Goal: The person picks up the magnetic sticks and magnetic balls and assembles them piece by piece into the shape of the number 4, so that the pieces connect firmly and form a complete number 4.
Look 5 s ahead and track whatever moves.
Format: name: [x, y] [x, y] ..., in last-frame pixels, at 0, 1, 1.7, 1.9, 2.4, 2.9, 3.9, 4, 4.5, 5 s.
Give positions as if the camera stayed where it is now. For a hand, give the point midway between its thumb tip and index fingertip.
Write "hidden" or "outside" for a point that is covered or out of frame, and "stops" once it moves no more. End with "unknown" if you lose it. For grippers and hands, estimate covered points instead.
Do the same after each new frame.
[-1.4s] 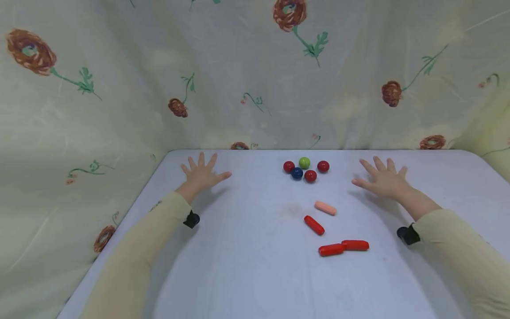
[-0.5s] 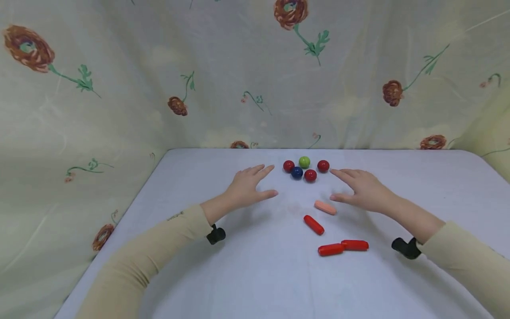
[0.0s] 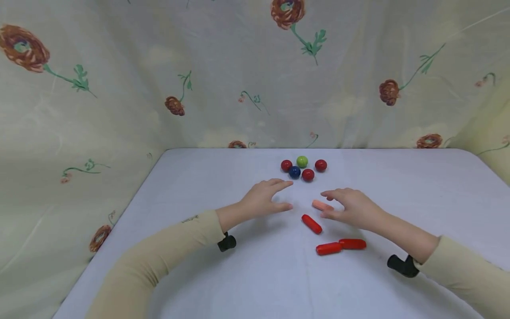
blue magnetic ball: [295, 173] [295, 173] [295, 173] [295, 173] [295, 173] [295, 173] [293, 182] [291, 184] [282, 208] [282, 215]
left hand: [296, 193] [308, 212] [308, 217] [306, 218] [302, 208] [296, 169] [297, 180] [297, 184] [288, 205] [287, 212]
right hand: [323, 203] [315, 220] [314, 222] [313, 220] [311, 220] [312, 221] [311, 221] [312, 222] [311, 220] [310, 217]

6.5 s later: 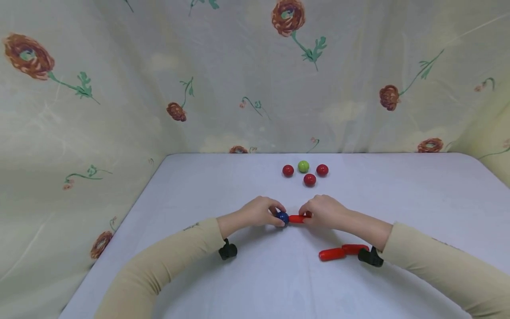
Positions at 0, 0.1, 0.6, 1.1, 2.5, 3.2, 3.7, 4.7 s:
red magnetic ball: [310, 180] [310, 180] [310, 180] [310, 180] [308, 181] [312, 194] [313, 209] [312, 220]
right hand: [304, 216] [303, 216] [313, 183] [312, 176] [308, 180] [312, 192] [312, 206] [311, 216]

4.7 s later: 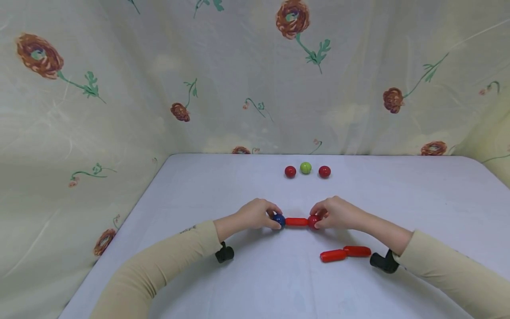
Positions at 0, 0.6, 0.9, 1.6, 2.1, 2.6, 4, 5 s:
red magnetic stick: [296, 222] [296, 222] [295, 223] [294, 223] [292, 223] [288, 221] [281, 217] [281, 217]
blue magnetic ball: [279, 222] [278, 223] [278, 228] [281, 233] stops
red magnetic ball: [314, 222] [313, 221] [311, 218] [305, 213] [302, 212] [292, 208] [281, 205] [281, 205]
red magnetic stick: [333, 256] [333, 256] [333, 256] [333, 256] [333, 256] [332, 256] [327, 244] [307, 238]
red magnetic stick: [358, 251] [358, 251] [358, 251] [358, 251] [358, 251] hidden hidden [333, 247]
left hand: [285, 218] [283, 218] [281, 222] [286, 229] stops
right hand: [313, 217] [312, 217] [310, 213] [306, 207] [316, 213] [329, 250] [323, 240] [304, 234]

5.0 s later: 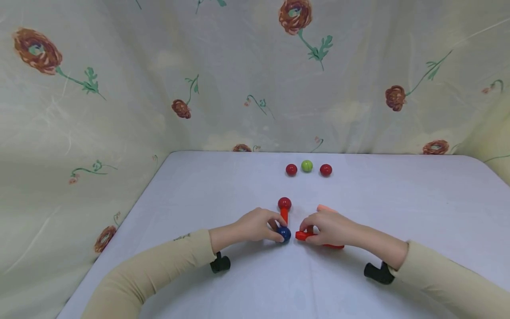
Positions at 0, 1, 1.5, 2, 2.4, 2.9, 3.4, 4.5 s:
red magnetic stick: [334, 245] [328, 245] [324, 240] [324, 242] [334, 243] [342, 243] stops
right hand: [305, 232] [306, 234] [314, 225] [323, 238] [333, 239] [339, 236] [336, 179] [324, 168]

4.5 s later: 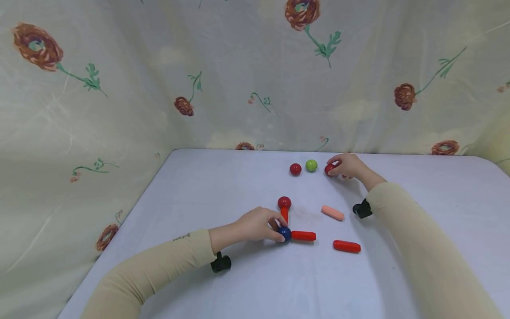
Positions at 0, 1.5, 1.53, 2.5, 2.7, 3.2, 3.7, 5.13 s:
red magnetic ball: [330, 169] [330, 197] [330, 199] [325, 235] stops
right hand: [328, 168] [329, 196] [329, 198] [324, 232] [324, 233] [323, 233] [323, 233] [343, 243]

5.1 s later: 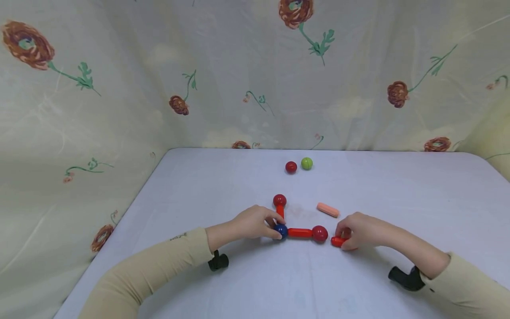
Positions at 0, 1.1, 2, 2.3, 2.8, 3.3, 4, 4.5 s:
red magnetic stick: [343, 244] [325, 208] [317, 214] [317, 215] [313, 217] stops
left hand: [286, 227] [286, 228] [287, 227] [286, 228] [282, 227] [282, 226] [308, 228] [314, 228]
right hand: [338, 240] [325, 204] [318, 209] [318, 209] [312, 211] [311, 215] [312, 213] [314, 210]

